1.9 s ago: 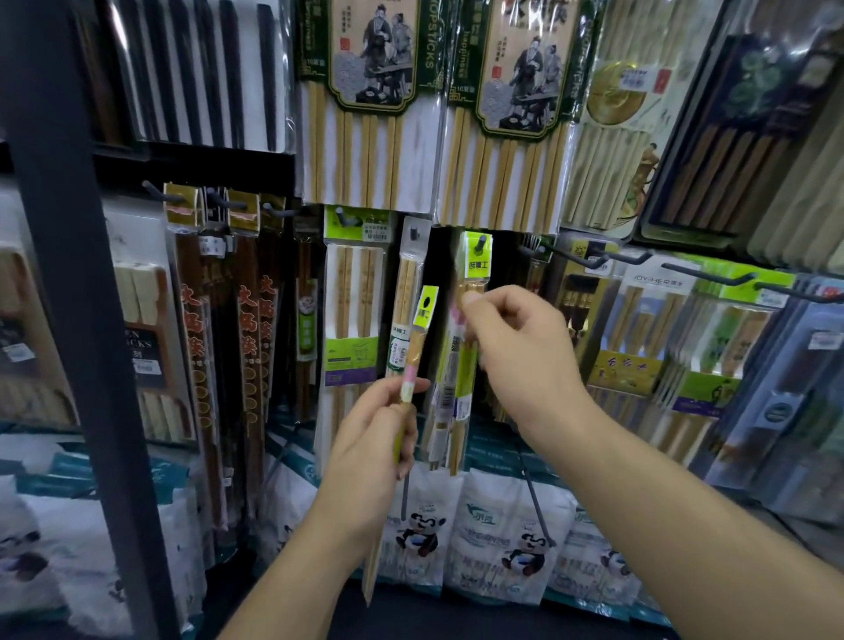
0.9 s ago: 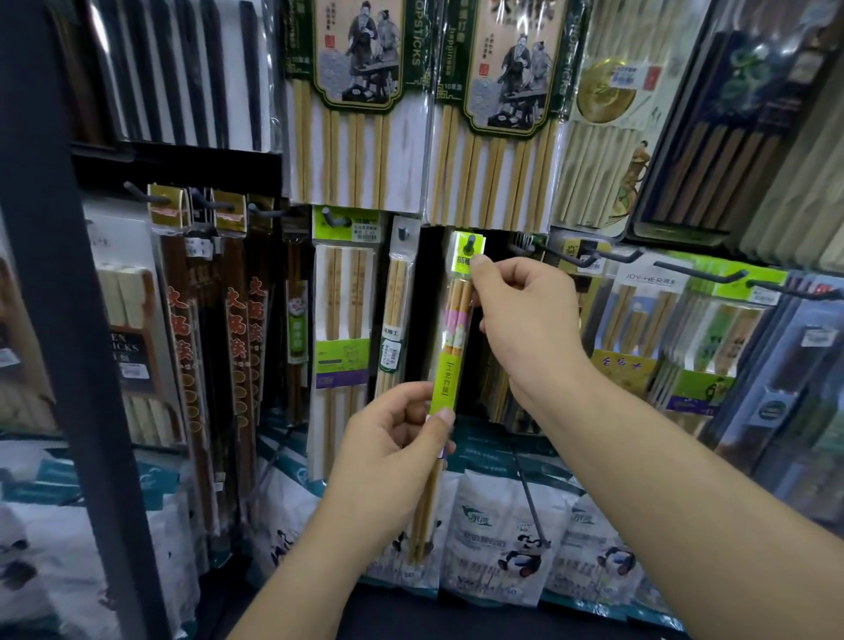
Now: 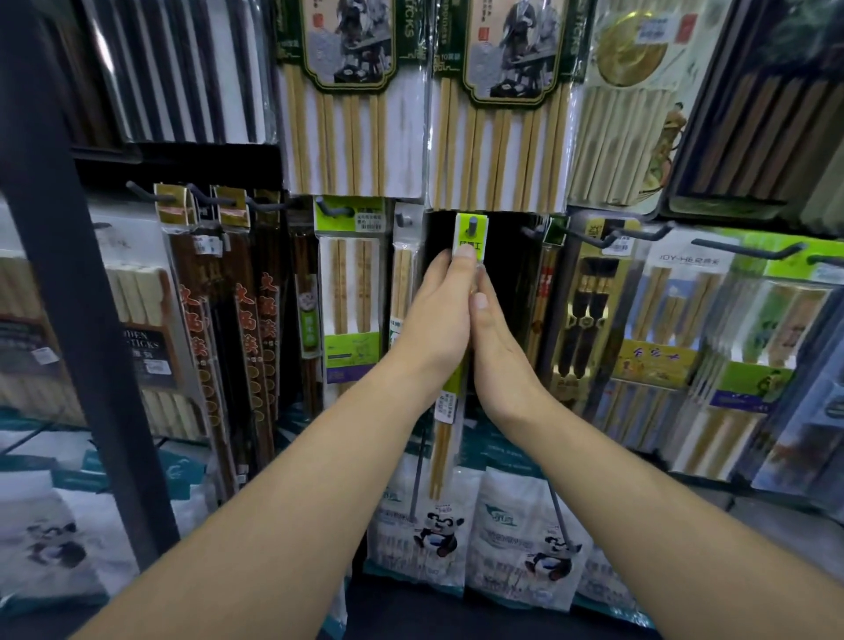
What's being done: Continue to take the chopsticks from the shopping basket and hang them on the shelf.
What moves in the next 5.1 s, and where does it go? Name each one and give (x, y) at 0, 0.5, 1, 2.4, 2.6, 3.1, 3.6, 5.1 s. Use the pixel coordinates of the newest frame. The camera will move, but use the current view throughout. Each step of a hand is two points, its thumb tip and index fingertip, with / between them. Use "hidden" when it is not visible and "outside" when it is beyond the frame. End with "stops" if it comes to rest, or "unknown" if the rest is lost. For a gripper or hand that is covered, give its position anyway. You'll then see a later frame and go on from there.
chopstick pack with lime-green label: (452, 363) (463, 353) (443, 388) stops
left hand: (464, 249)/(454, 244) (459, 298)/(443, 284) outside/(344, 629) outside outside outside outside outside
right hand: (475, 292)/(477, 264) (488, 324)/(480, 294) outside outside outside outside outside outside

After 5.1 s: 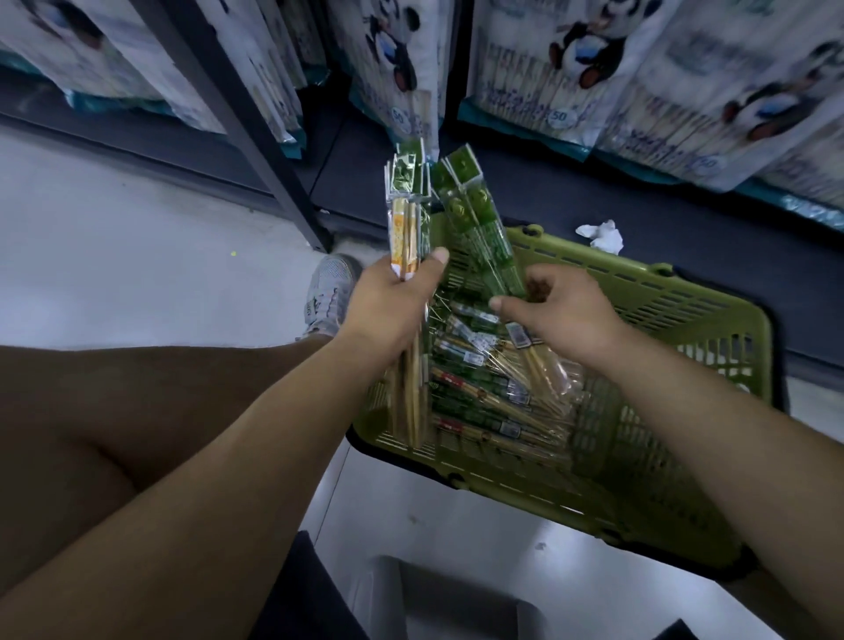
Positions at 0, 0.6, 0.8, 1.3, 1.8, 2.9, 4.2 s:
bunch of green-topped chopstick packs: (411, 297) (414, 306) (383, 278) (382, 282) (383, 285) (564, 295) hidden
green-topped chopstick pack with red band: hidden (416, 312) (391, 284) (387, 288) (388, 290) (547, 278) hidden
left hand: (441, 249)/(430, 282) (445, 279)/(443, 279) (416, 247)/(411, 260) (416, 251)/(397, 259) (414, 249)/(394, 260) (637, 187)/(604, 170) unknown
right hand: (489, 300)/(504, 308) (433, 311)/(444, 321) (492, 330)/(494, 329) (494, 360)/(515, 322) (499, 358)/(511, 352) (636, 285)/(707, 332) unknown

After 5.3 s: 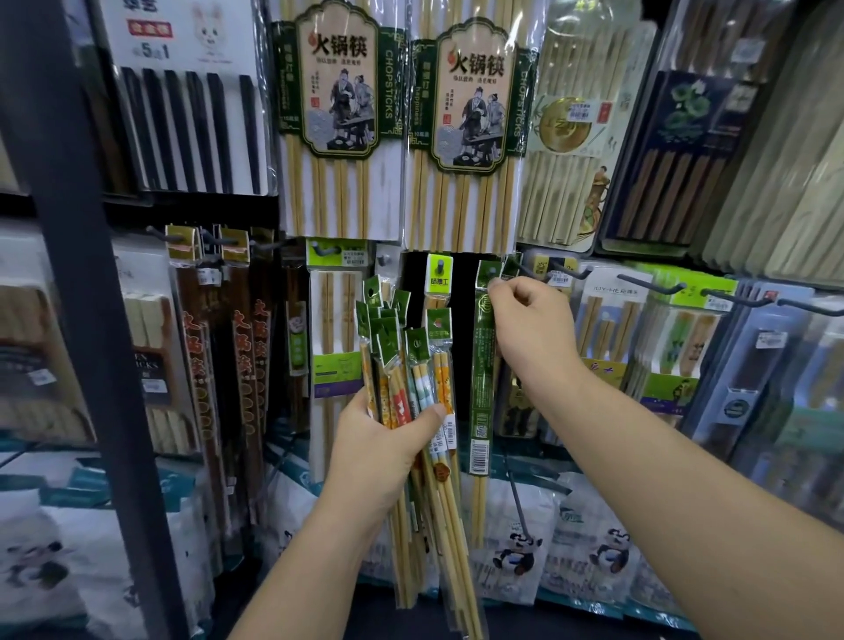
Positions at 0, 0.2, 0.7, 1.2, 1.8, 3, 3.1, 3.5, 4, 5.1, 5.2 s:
dark green chopstick pack: (481, 402) (478, 383) (483, 312) (483, 312) hidden hidden hidden hidden hidden hidden hidden
green-topped chopstick pack with orange band: (451, 449) (450, 449) (459, 450) (485, 400) (476, 317) hidden hidden hidden hidden hidden hidden
green-topped chopstick pack with blue band: (440, 468) (440, 470) (451, 475) (445, 478) (448, 472) (479, 317) (479, 317) (479, 317) hidden hidden hidden
dark green chopstick pack: hidden hidden hidden hidden hidden (440, 482) (447, 454) (481, 405) (479, 388) (460, 383) (460, 383)
dark green chopstick pack: hidden hidden hidden hidden hidden hidden (420, 461) (420, 465) (422, 462) (490, 422) (486, 419)
left hand: (441, 404)/(419, 397) (441, 404)/(417, 396) (453, 407)/(432, 394) (448, 412)/(426, 401) (452, 413)/(430, 393) (432, 403)/(433, 387) (426, 402)/(426, 385) (428, 408)/(426, 396) (430, 407)/(417, 411) stops
right hand: (499, 279)/(511, 317) (495, 281)/(503, 322) (459, 331)/(449, 358) (498, 283)/(493, 321) (440, 344)/(433, 368) (438, 350)/(432, 374) (458, 337)/(457, 363) (508, 274)/(509, 315) (500, 284)/(504, 322) (503, 284)/(510, 324) (503, 285)/(513, 323)

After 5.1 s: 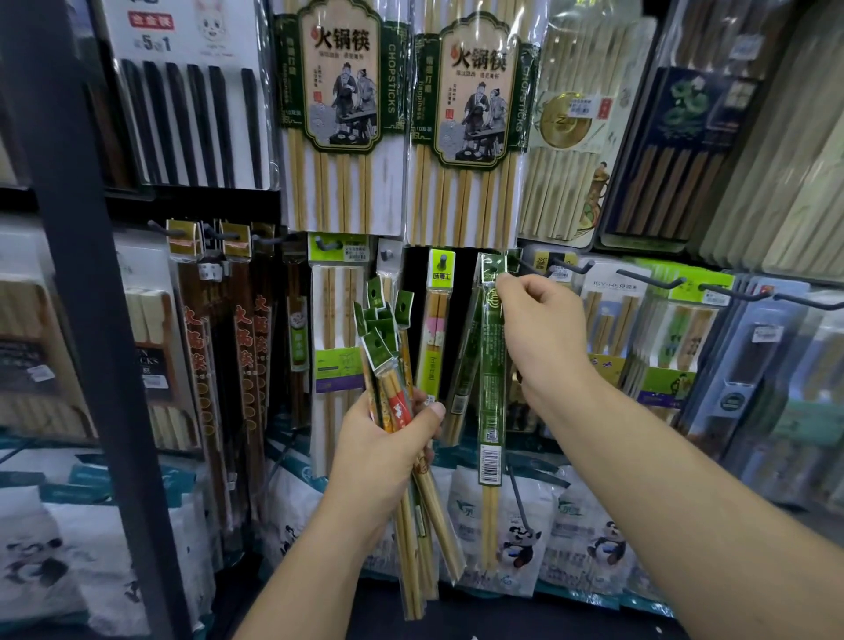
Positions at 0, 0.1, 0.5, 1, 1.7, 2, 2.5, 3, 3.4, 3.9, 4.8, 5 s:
bunch of green-topped chopstick packs: (405, 442) (405, 443) (408, 449) (410, 451) (409, 451) (409, 452) (410, 453) (415, 457) (414, 455) (412, 455) (425, 460) (410, 453)
dark green chopstick pack: (492, 416) (488, 412) (484, 375) (484, 375) hidden hidden hidden hidden hidden hidden hidden hidden
green-topped chopstick pack with orange band: hidden hidden hidden (429, 431) (478, 391) (479, 384) (470, 378) (483, 309) hidden hidden hidden hidden
green-topped chopstick pack with blue band: hidden hidden hidden hidden (419, 452) (419, 453) (420, 453) (435, 462) (485, 393) (480, 389) (484, 309) hidden
green-topped chopstick pack with red band: (417, 453) (416, 452) (419, 455) (426, 461) (420, 462) (422, 465) (422, 465) (432, 461) (427, 462) (423, 462) (453, 470) (472, 421)
left hand: (439, 406)/(424, 403) (438, 406)/(423, 402) (438, 409)/(427, 397) (460, 411)/(442, 401) (440, 407)/(430, 412) (440, 408)/(430, 411) (439, 414)/(431, 409) (457, 412)/(429, 415) (458, 405)/(425, 428) (425, 395)/(424, 428) (442, 389)/(453, 396) (419, 377)/(424, 417)
right hand: (505, 279)/(511, 319) (505, 280)/(515, 317) (478, 304)/(476, 318) (437, 322)/(437, 351) (504, 275)/(504, 313) (504, 268)/(507, 305) (506, 279)/(511, 313) (437, 334)/(438, 368) (501, 271)/(504, 309) (507, 268)/(513, 306) (435, 342)/(435, 361) (480, 294)/(468, 312)

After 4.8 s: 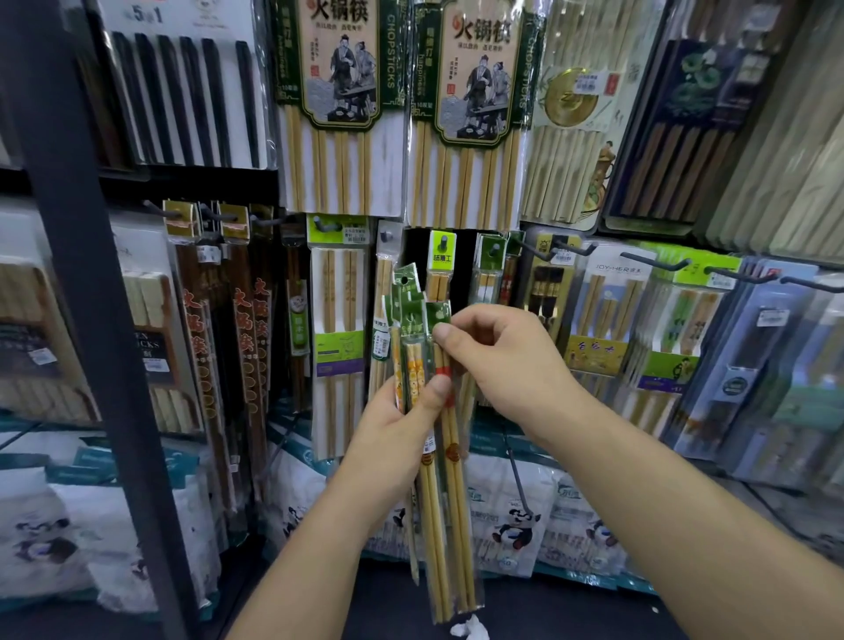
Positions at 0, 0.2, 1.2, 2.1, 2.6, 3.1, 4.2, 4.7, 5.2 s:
bunch of green-topped chopstick packs: (425, 442) (410, 435) (412, 441) (422, 451) (419, 444) (418, 442) (423, 450) (411, 463) (408, 465)
green-topped chopstick pack with red band: (452, 451) (472, 402) (481, 368) (484, 292) hidden hidden hidden hidden hidden
green-topped chopstick pack with orange band: (426, 455) (414, 446) (415, 450) (428, 471) (472, 394) (472, 373) (495, 364) hidden hidden
dark green chopstick pack: hidden hidden hidden hidden hidden hidden (437, 417) (465, 378) (467, 374)
left hand: (442, 371)/(453, 379) (419, 359)/(425, 400) (426, 365)/(428, 399) (459, 386)/(448, 399) (419, 366)/(432, 408) (425, 370)/(433, 405) (465, 380)/(458, 397) (395, 361)/(401, 360) (401, 361)/(411, 369)
right hand: (435, 325)/(436, 343) (481, 275)/(469, 293) (511, 251)/(512, 291) (439, 325)/(446, 353) (501, 260)/(493, 269) (506, 240)/(499, 257) (474, 289)/(464, 309) (504, 250)/(492, 279) (509, 247)/(504, 290)

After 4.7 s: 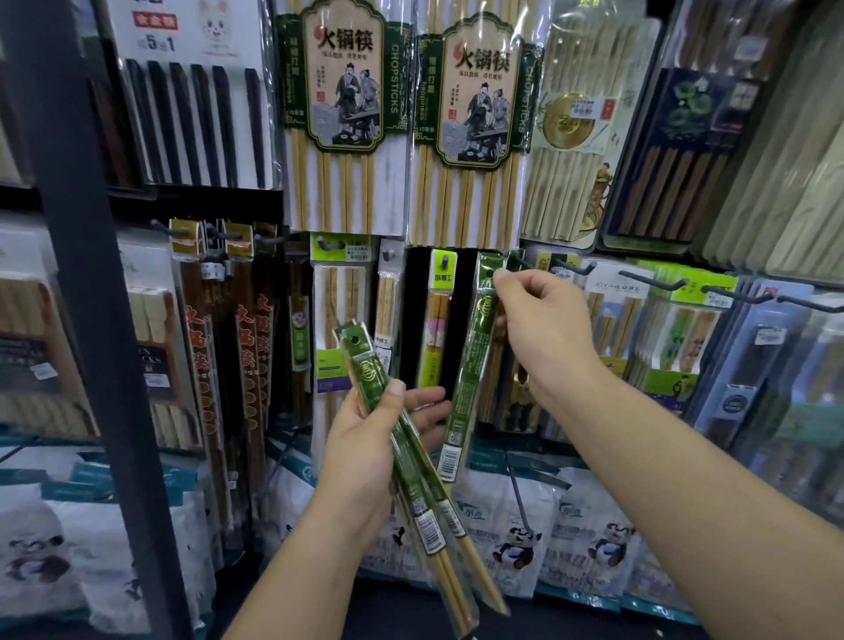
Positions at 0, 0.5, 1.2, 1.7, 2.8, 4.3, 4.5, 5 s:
bunch of green-topped chopstick packs: (411, 482) (408, 484) (420, 478) (396, 481) (410, 478) (399, 461) (392, 461) (390, 456)
dark green chopstick pack: (466, 396) (468, 392) (488, 305) hidden hidden hidden hidden hidden
dark green chopstick pack: (429, 472) (425, 478) (445, 482) (465, 394) (486, 307) hidden hidden hidden
dark green chopstick pack: (409, 478) (403, 484) (420, 479) (396, 484) (417, 475) (485, 312) (485, 312) hidden
green-topped chopstick pack with blue band: hidden hidden hidden hidden (416, 471) (424, 472) (441, 433) (470, 393)
left hand: (396, 378)/(402, 377) (402, 379)/(412, 386) (446, 397)/(452, 392) (416, 387)/(415, 405) (429, 386)/(448, 398) (439, 409)/(454, 403) (419, 388)/(443, 393) (412, 379)/(417, 422)
right hand: (504, 269)/(492, 297) (508, 267)/(504, 308) (432, 337)/(439, 370) (506, 264)/(502, 300) (457, 327)/(459, 364) (444, 338)/(445, 371) (476, 305)/(465, 335) (506, 273)/(507, 307)

